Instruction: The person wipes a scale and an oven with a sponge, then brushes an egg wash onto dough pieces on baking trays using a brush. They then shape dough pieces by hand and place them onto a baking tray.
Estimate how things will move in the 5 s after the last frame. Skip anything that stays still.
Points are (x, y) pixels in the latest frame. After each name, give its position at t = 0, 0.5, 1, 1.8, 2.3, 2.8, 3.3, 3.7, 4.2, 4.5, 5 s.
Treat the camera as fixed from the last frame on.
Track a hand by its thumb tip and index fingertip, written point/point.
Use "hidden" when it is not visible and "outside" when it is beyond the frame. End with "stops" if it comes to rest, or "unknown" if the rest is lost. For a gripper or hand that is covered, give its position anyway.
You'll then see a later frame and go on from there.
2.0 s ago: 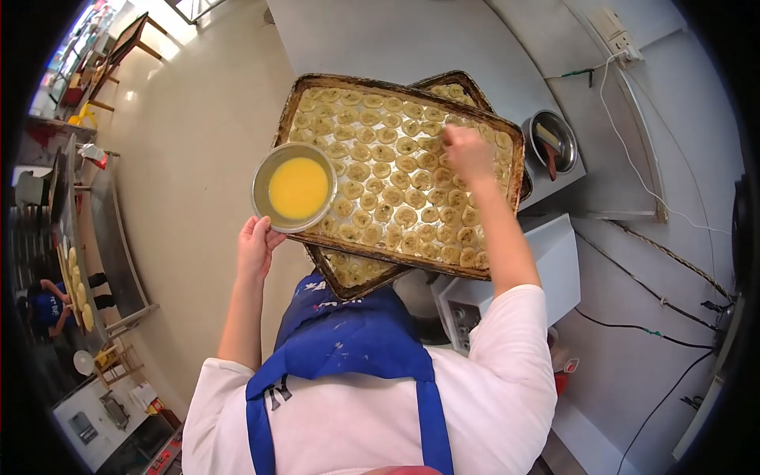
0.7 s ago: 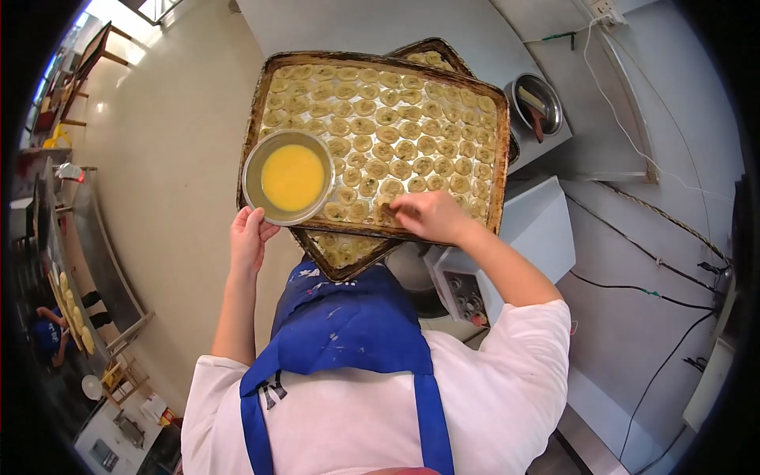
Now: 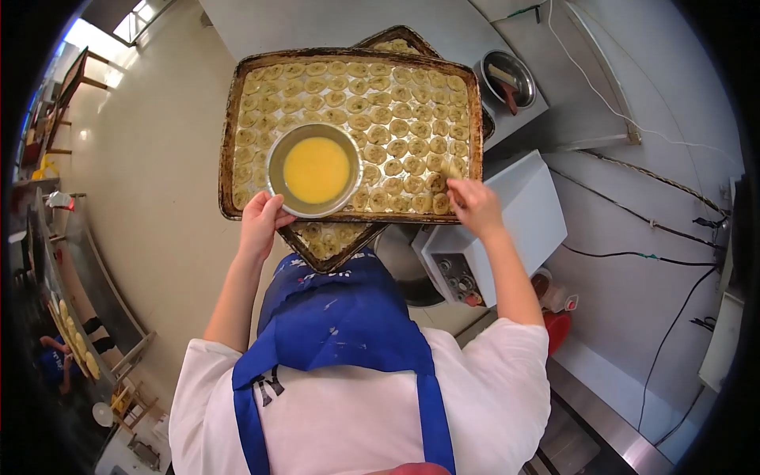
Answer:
metal bowl of egg wash: (315, 170) (354, 183) (375, 185) (342, 176) (293, 172) (219, 177) (199, 186) (211, 186) (191, 192) (180, 187) (175, 187)
wooden-handled pastry brush: (452, 183) (401, 180) (464, 146) (470, 105) (461, 184) (270, 194) (339, 167) (206, 175) (255, 192) (382, 197) (239, 164)
left hand: (278, 195)/(282, 197) (319, 202)/(318, 206) (339, 200)/(336, 206) (303, 200)/(303, 206) (258, 199)/(259, 206) (193, 210)/(196, 215) (177, 217)/(180, 221) (191, 209)/(192, 217) (170, 218)/(172, 223) (160, 216)/(162, 219) (156, 217)/(159, 221)
right hand: (453, 194)/(452, 183) (405, 176)/(406, 164) (473, 138)/(468, 132) (469, 104)/(468, 96) (460, 188)/(460, 180) (266, 198)/(267, 191) (337, 166)/(343, 153) (206, 183)/(205, 168) (258, 194)/(261, 184) (381, 197)/(384, 188) (233, 170)/(239, 163)

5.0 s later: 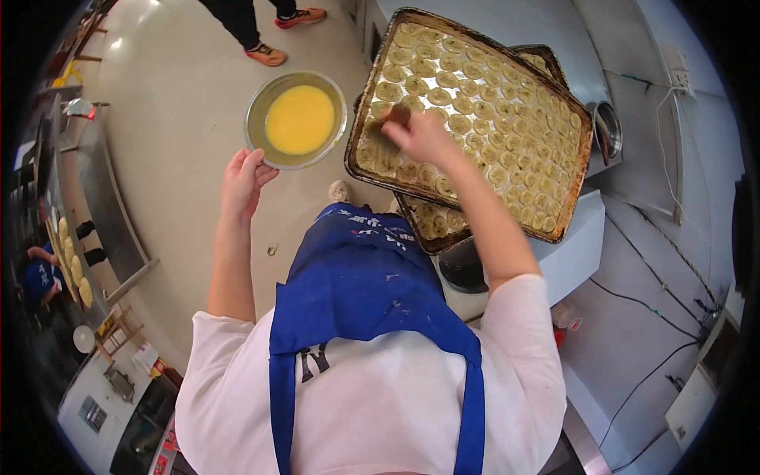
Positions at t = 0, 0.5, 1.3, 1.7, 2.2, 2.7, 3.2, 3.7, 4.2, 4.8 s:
metal bowl of egg wash: (296, 120) (291, 120) (365, 121) (378, 122) (402, 138) (438, 159) (401, 166) (338, 145) (309, 91) (436, 17)
wooden-handled pastry brush: (393, 122) (393, 162) (494, 97) (550, 132) (508, 158) (492, 166) (500, 143) (454, 165) (451, 132) (447, 44)
left hand: (257, 149)/(259, 156) (255, 153)/(258, 157) (319, 143)/(321, 147) (333, 141)/(334, 147) (357, 154)/(357, 159) (398, 167)/(395, 173) (365, 186)/(363, 193) (295, 171)/(294, 177) (269, 102)/(263, 108) (393, 5)/(396, 10)
right hand: (388, 128)/(389, 120) (403, 152)/(394, 144) (501, 100)/(499, 99) (560, 135)/(558, 127) (517, 161)/(516, 152) (507, 169)/(504, 161) (519, 144)/(516, 136) (461, 166)/(458, 164) (447, 119)/(453, 110) (463, 41)/(503, 50)

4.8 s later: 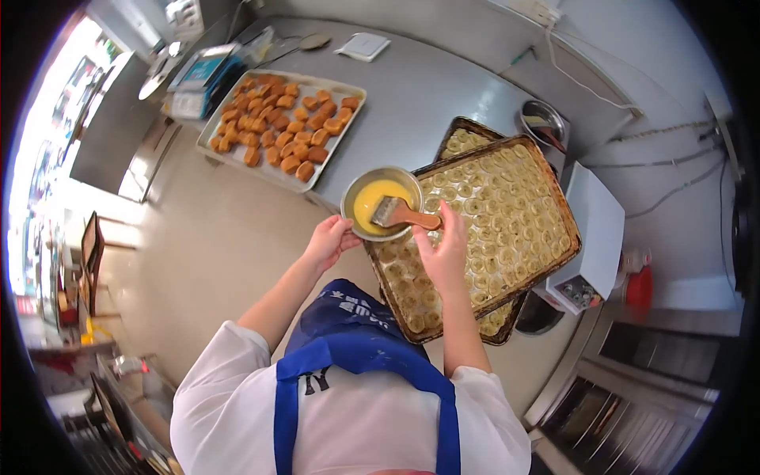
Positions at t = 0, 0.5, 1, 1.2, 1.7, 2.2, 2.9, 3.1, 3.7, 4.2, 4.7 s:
metal bowl of egg wash: (381, 203) (427, 108) (461, 100) hidden hidden hidden hidden hidden hidden hidden hidden
wooden-handled pastry brush: (404, 215) (461, 112) (461, 112) (461, 112) hidden hidden hidden hidden hidden hidden hidden
left hand: (349, 220)/(353, 221) (404, 113)/(404, 116) (456, 108)/(460, 113) (488, 114)/(491, 115) (288, 441)/(294, 452) (269, 395)/(278, 395) (155, 379)/(159, 379) (143, 364)/(146, 364) (153, 371)/(157, 371) (105, 338)/(107, 339) (133, 367)/(136, 367)
right hand: (417, 228)/(443, 204) (464, 349)/(482, 357) (306, 394)/(309, 404) (244, 378)/(243, 382) (207, 287)/(208, 280) (211, 255)/(216, 249) (163, 290)/(168, 287) (179, 283)/(184, 279) (100, 293)/(102, 291) (114, 279)/(116, 280) (116, 268)/(117, 268)

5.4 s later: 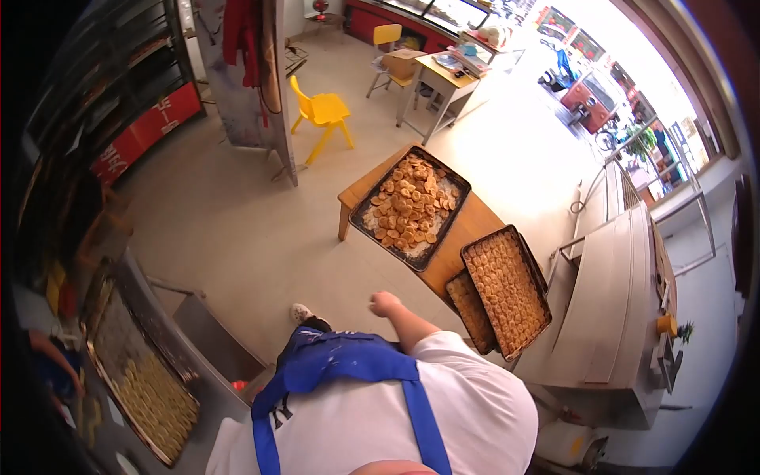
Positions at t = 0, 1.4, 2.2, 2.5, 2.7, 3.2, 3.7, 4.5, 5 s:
baking tray half filled with dough rounds: (140, 370) (140, 370) (140, 370) (140, 370) (140, 370) (140, 370) (129, 365) (111, 339) (106, 340)
left hand: (262, 383)/(264, 386) (237, 306)/(243, 308) (125, 200)/(127, 206) (139, 239)/(145, 245) (129, 234)/(134, 242) (92, 257)/(93, 265) (106, 296)/(108, 301) (95, 285)/(100, 283) (86, 251)/(89, 248)
right hand: (371, 306)/(373, 302) (218, 176)/(225, 177) (186, 163)/(192, 165) (166, 163)/(171, 164) (138, 168)/(141, 168) (113, 220)/(115, 219) (96, 223)/(98, 222) (80, 353)/(82, 360) (94, 356)/(96, 363)

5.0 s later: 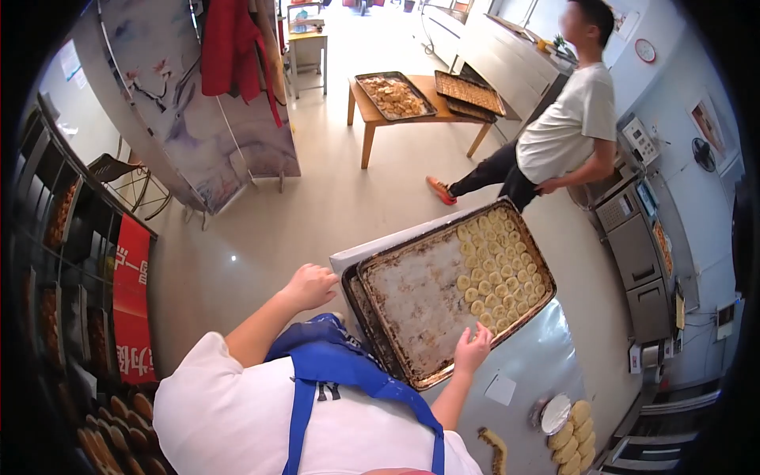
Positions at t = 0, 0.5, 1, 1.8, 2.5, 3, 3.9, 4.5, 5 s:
white plastic dough scraper: (500, 388) (500, 388) (500, 388) (500, 388) (500, 388) (501, 386) (490, 404) (474, 392) (490, 414)
small round dough slice: hidden hidden hidden hidden hidden hidden hidden (469, 369) (456, 377)
left hand: (333, 294)/(333, 284) (370, 285)/(375, 278) (391, 289)/(402, 280) (407, 297)/(420, 294) (431, 351)/(447, 344) (462, 406)/(463, 400) (470, 395)/(457, 383) (465, 378)/(463, 398) (477, 376)/(476, 402)
right hand: (469, 331)/(478, 325) (469, 352)/(477, 347) (462, 375)/(470, 373) (435, 397)/(451, 397) (456, 399)/(470, 397) (500, 388)/(519, 385) (495, 402)/(505, 399) (483, 403)/(484, 402) (503, 420)/(502, 419)

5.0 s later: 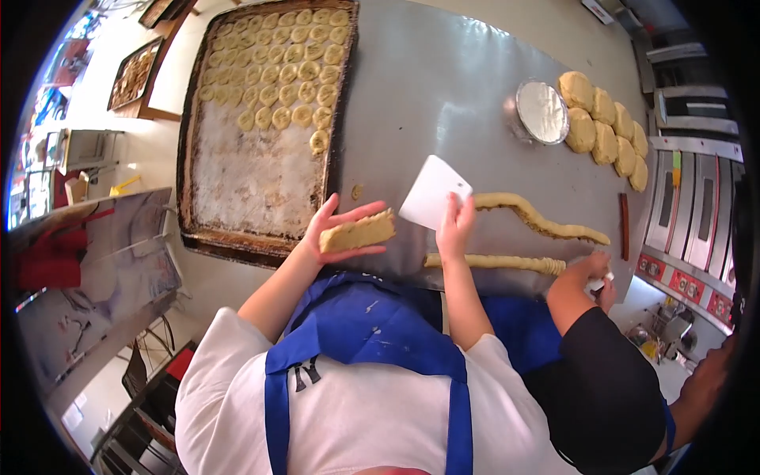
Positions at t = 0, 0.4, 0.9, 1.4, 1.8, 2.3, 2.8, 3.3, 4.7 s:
white plastic dough scraper: (435, 194) (395, 163) stops
short sliced dough log: (357, 232) (341, 233) (307, 231) (213, 253) (156, 229) (146, 235) (154, 226) (158, 227) (152, 211)
small round dough slice: (356, 191) (356, 191) (356, 191) (296, 193) (248, 196) (248, 200) (252, 199) (257, 198) (192, 135)
left hand: (334, 190)/(384, 207) (315, 198)/(360, 212) (278, 201)/(325, 206) (189, 227)/(227, 220) (147, 203)/(171, 205) (132, 206)/(157, 213) (143, 200)/(165, 205) (145, 203)/(169, 208) (143, 194)/(161, 192)
right hand: (447, 195)/(451, 189) (534, 89)/(555, 90) (542, 91)/(556, 87) (356, 194)/(355, 183) (242, 197)/(249, 192) (244, 199)/(255, 176) (255, 169)/(268, 148) (262, 162)/(276, 142) (195, 133)/(198, 127)

